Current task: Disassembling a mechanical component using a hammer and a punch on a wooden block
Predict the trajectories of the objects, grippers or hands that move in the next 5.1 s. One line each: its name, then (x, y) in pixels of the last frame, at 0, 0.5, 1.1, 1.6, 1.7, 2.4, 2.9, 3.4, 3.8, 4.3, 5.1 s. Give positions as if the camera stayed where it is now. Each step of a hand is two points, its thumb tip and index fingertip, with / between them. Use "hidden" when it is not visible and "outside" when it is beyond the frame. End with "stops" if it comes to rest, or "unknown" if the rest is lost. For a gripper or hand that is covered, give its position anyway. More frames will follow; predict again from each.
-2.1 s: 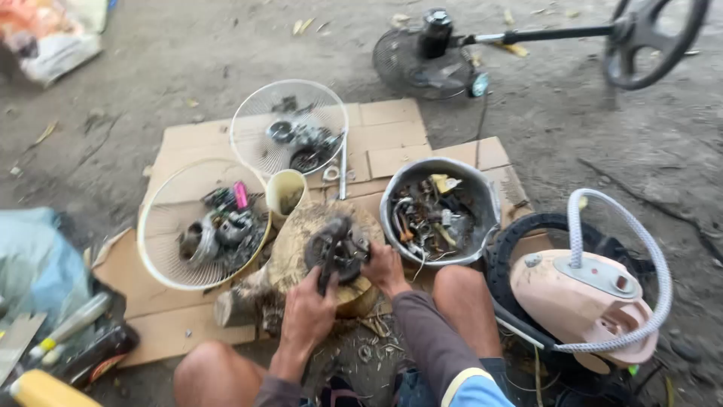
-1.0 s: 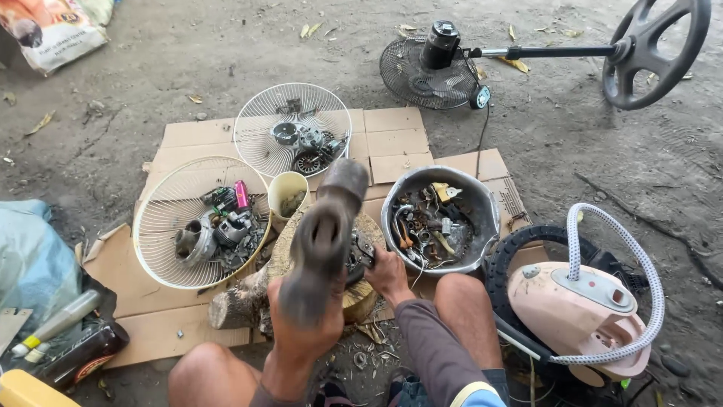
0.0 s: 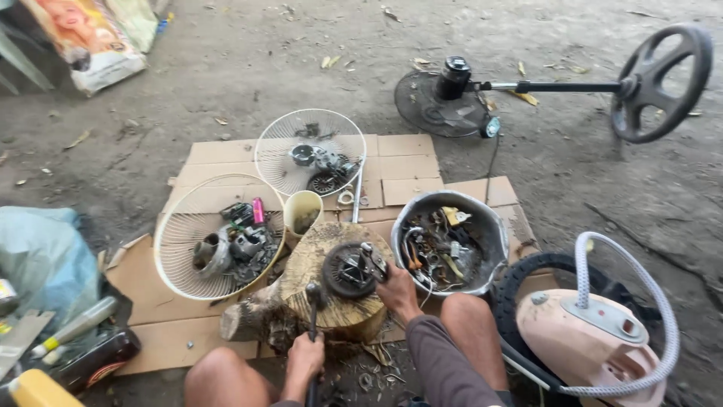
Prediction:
ball-peen hammer: (313, 330) (313, 330) (313, 327) (335, 238) (340, 247) (347, 244) (336, 206) (339, 262) (302, 323) stops
L-shaped chrome and black metal lever: (374, 259) (374, 255) (372, 257) (372, 264) (373, 262) (376, 258) (373, 256) (374, 259) (384, 252) (373, 238) (363, 250)
left hand: (317, 334)/(322, 348) (317, 341)/(324, 350) (319, 337)/(323, 350) (364, 262)/(359, 248) (369, 259)/(355, 254) (362, 256)/(360, 231) (355, 240)/(355, 244) (343, 283)/(343, 286) (308, 340)/(311, 350) stops
right hand: (375, 280)/(377, 273) (376, 271)/(379, 259) (379, 274)/(379, 251) (381, 279)/(385, 258) (372, 276)/(381, 274) (372, 272)/(384, 271) (382, 276)/(384, 256) (384, 277)/(383, 254) (384, 273)/(385, 269) (367, 259)/(385, 242) (360, 272)/(368, 268)

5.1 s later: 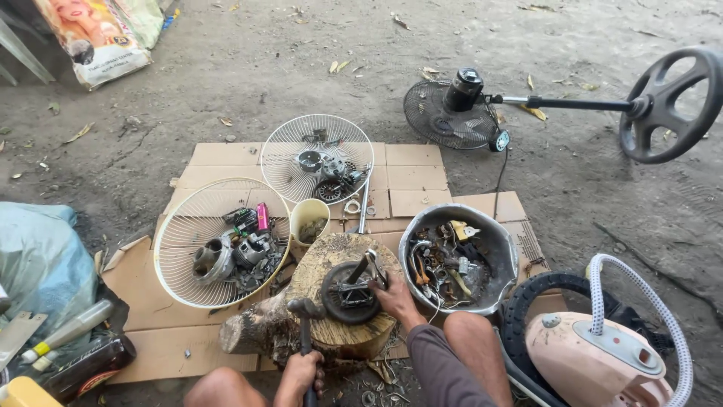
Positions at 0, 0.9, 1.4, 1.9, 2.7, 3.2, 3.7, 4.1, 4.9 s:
ball-peen hammer: (306, 339) (307, 340) (309, 337) (313, 318) (354, 289) (322, 294) (362, 280) (349, 293) (338, 331)
L-shaped chrome and black metal lever: (372, 261) (369, 281) (372, 285) (372, 291) (380, 291) (375, 288) (380, 291) (382, 282) (389, 285)
left hand: (315, 357)/(321, 361) (316, 353)/(322, 357) (318, 346)/(323, 357) (350, 318)/(354, 304) (355, 317)/(353, 306) (360, 313)/(344, 284) (370, 318)/(365, 328) (352, 320)/(354, 317) (342, 349)/(334, 339)
right hand: (369, 284)/(376, 280) (381, 295)/(381, 285) (386, 294)/(382, 283) (387, 299)/(387, 297) (386, 300)/(388, 293) (385, 303)/(387, 294) (386, 298)/(387, 294) (388, 299)/(391, 288) (393, 302)/(398, 287)

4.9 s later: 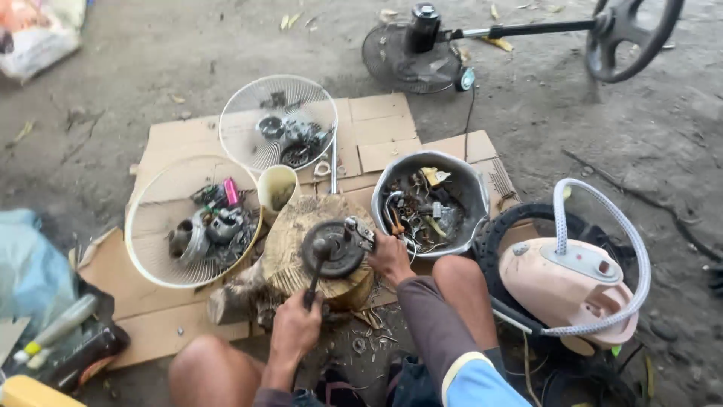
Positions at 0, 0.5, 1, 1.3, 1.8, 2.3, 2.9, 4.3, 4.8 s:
ball-peen hammer: (314, 280) (287, 280) (303, 252) (308, 246) stops
L-shaped chrome and black metal lever: (360, 232) (363, 213) (363, 221) (361, 228) (368, 211) stops
metal bicycle pedal: (334, 252) (334, 252) (334, 252) (334, 252) hidden hidden (335, 248) (342, 240) (339, 251)
left hand: (319, 296)/(312, 288) (297, 293)/(302, 303) (319, 276)/(311, 251) (348, 286)/(335, 255) (348, 275)/(332, 248) (350, 273)/(332, 247) (327, 279)/(321, 248) (323, 262)/(322, 247) (327, 260)/(321, 258)
right hand: (368, 249)/(372, 234) (371, 239)/(371, 234) (353, 241)/(373, 235) (347, 247)/(371, 230) (356, 359)/(380, 334) (363, 343)/(367, 328) (361, 257)/(366, 239) (361, 235)/(362, 221) (331, 261)/(337, 242)

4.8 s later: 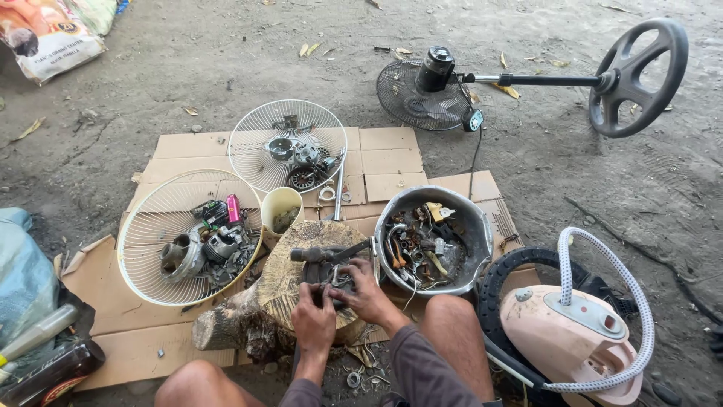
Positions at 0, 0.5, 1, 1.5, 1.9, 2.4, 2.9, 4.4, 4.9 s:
metal bicycle pedal: (339, 284) (337, 281) (349, 277) (351, 284) (350, 282) (352, 275) (365, 257) (206, 206) (206, 206)
thin dark pedal spindle: hidden hidden hidden hidden hidden (285, 302) (306, 279) hidden hidden
left hand: (326, 292)/(320, 289) (332, 283)/(321, 279) (342, 270)/(334, 258) (344, 277)/(333, 276) (285, 284)/(281, 287) (266, 302)/(265, 299) (289, 281)/(293, 284) (252, 266)/(255, 265) (319, 325)/(302, 305)
right hand: (329, 294)/(336, 274) (353, 284)/(351, 278) (352, 281)/(357, 279) (358, 285)/(353, 279) (363, 287)/(354, 277) (358, 283)/(356, 271) (372, 266)/(367, 262) (361, 283)/(390, 270) (379, 282)/(385, 282)

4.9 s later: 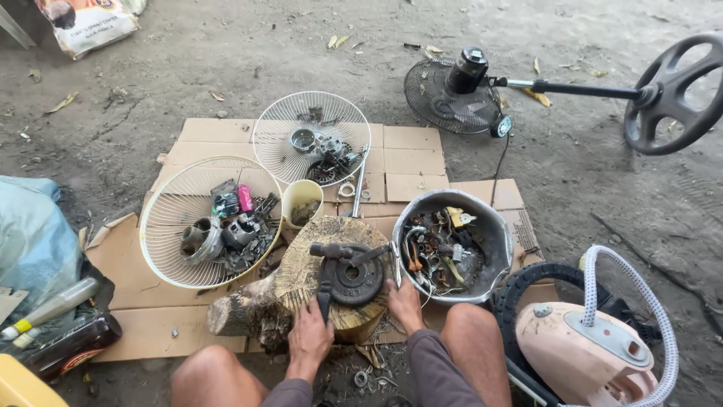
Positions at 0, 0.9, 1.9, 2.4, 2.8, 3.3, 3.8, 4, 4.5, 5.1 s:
ball-peen hammer: (327, 283) (316, 250) (315, 259) stops
L-shaped chrome and black metal lever: (392, 252) (348, 272) (381, 225) (384, 226) (388, 220) (371, 228) (371, 228) (371, 228) (371, 228) hidden
curved silver metal handle: hidden hidden (411, 234) (411, 234) (411, 234) (411, 234) (411, 234) (411, 234) (420, 264) (425, 260)
left hand: (329, 318)/(312, 297) (323, 265)/(330, 247) (329, 320)/(300, 274) (330, 320)/(304, 274) (326, 324)/(299, 275) (329, 321)/(300, 274) (326, 324)/(300, 276) (326, 322)/(301, 275) (328, 324)/(302, 274) (336, 322)/(305, 274)
right hand: (391, 281)/(397, 281) (358, 302)/(356, 283) (384, 254)/(392, 243) (382, 258)/(394, 243) (391, 238)/(397, 244) (420, 263)/(421, 261) (420, 276)/(429, 273) (433, 270)/(436, 271) (432, 279)/(441, 281) (450, 230)/(439, 225)

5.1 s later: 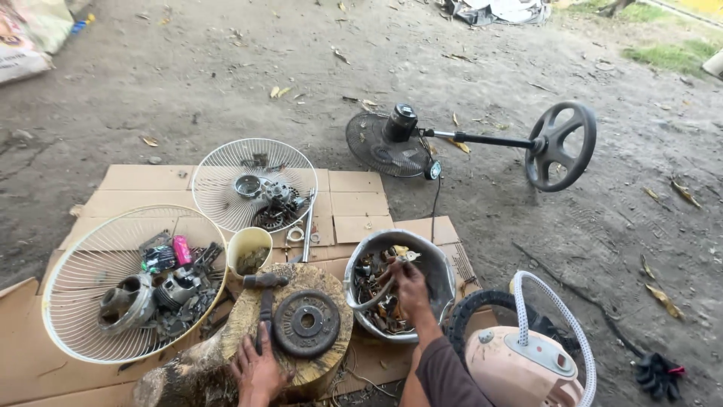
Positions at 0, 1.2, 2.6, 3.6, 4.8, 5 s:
ball-peen hammer: (267, 308) (267, 308) (267, 308) (267, 308) (286, 337) (300, 345)
curved silver metal handle: (376, 295) (329, 324) (325, 314) (299, 316) (327, 330) (331, 329)
left hand: (294, 369)/(259, 322) (298, 352)/(295, 353) outside (285, 361)/(269, 338) (282, 400)/(284, 387) (300, 392)/(292, 394)
right hand: (397, 264)/(387, 260) (348, 329)/(345, 326) (386, 329)/(380, 317) (318, 326)/(316, 307) (338, 335)/(349, 334) (339, 334)/(353, 333)

